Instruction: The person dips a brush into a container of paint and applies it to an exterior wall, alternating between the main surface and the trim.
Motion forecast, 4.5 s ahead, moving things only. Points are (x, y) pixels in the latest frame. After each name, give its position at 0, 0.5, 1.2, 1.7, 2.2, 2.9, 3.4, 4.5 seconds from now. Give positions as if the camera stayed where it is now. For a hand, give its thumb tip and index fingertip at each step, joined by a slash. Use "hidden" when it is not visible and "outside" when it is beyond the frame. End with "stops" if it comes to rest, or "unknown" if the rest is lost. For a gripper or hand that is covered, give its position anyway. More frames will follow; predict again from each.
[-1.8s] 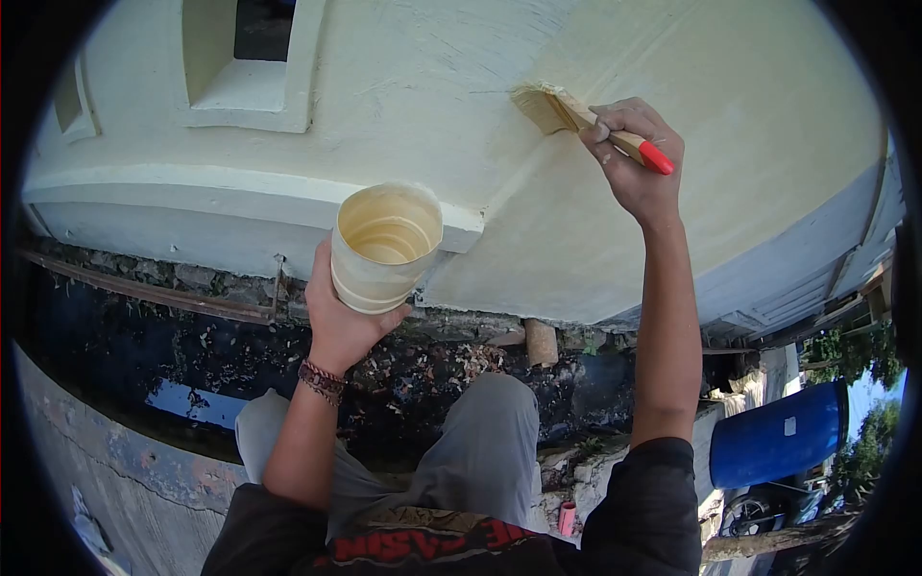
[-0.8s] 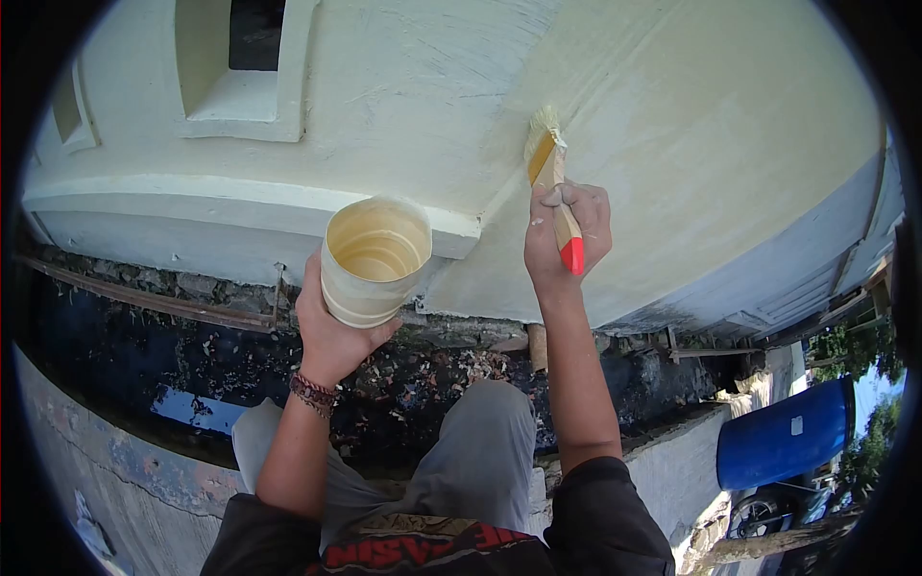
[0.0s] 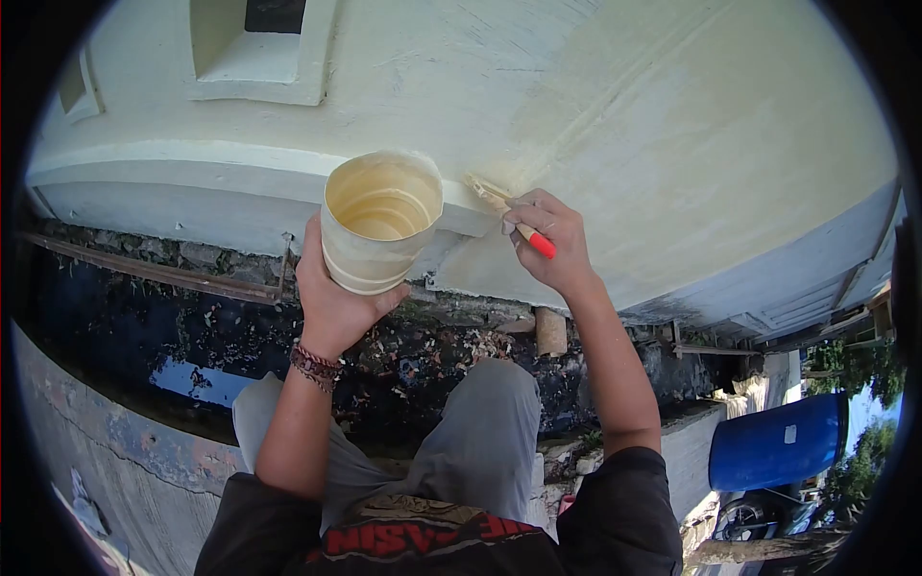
cut plastic bottle paint container: (379, 220) (391, 227) (402, 252) (388, 269) (385, 271) (413, 254) (403, 238) (354, 218)
wooden paintbrush with red tip: (509, 215) (575, 204) (496, 269) (408, 271) (410, 262) (495, 230) (597, 216) (509, 198)
left hand: (408, 285)/(350, 204) (399, 276)/(347, 206) (394, 285)/(358, 223) (391, 276)/(318, 222) (393, 272)/(318, 225) (403, 280)/(362, 218) (410, 295)/(365, 216) (381, 283)/(315, 207)
right hand: (522, 233)/(510, 223) (604, 204)/(619, 194) (454, 268)/(509, 232) (380, 279)/(419, 249) (378, 270)/(416, 235) (487, 205)/(518, 209) (636, 236)/(635, 224) (515, 206)/(515, 194)

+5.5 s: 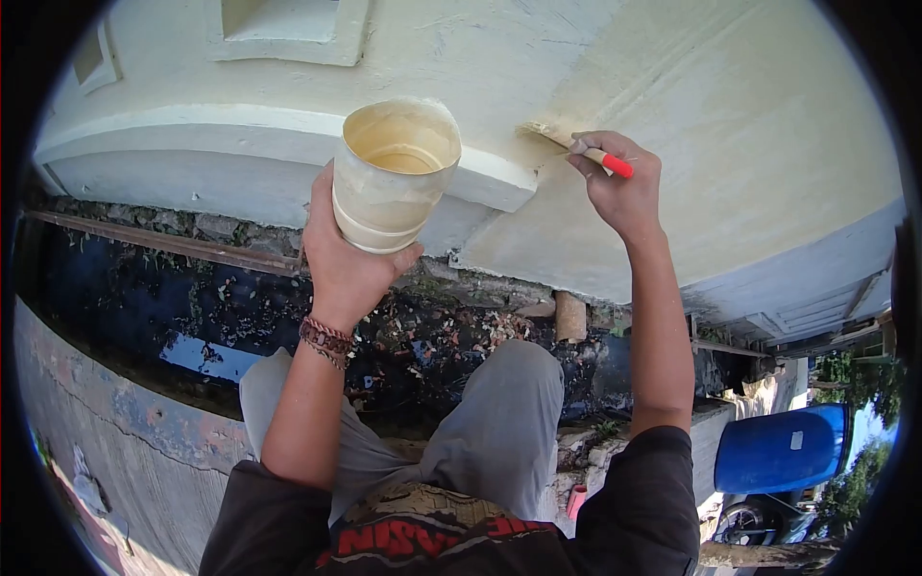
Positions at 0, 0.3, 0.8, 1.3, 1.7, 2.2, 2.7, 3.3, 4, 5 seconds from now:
wooden paintbrush with red tip: (578, 147) (565, 157) (580, 148) (533, 184) (656, 94) (620, 97) hidden (792, 49) (719, 61) (565, 162)
right hand: (579, 162)/(577, 149) (548, 193)/(547, 177) (584, 159)/(585, 147) (527, 213)/(517, 202) (665, 106)/(665, 97) (603, 130)/(599, 116) unknown

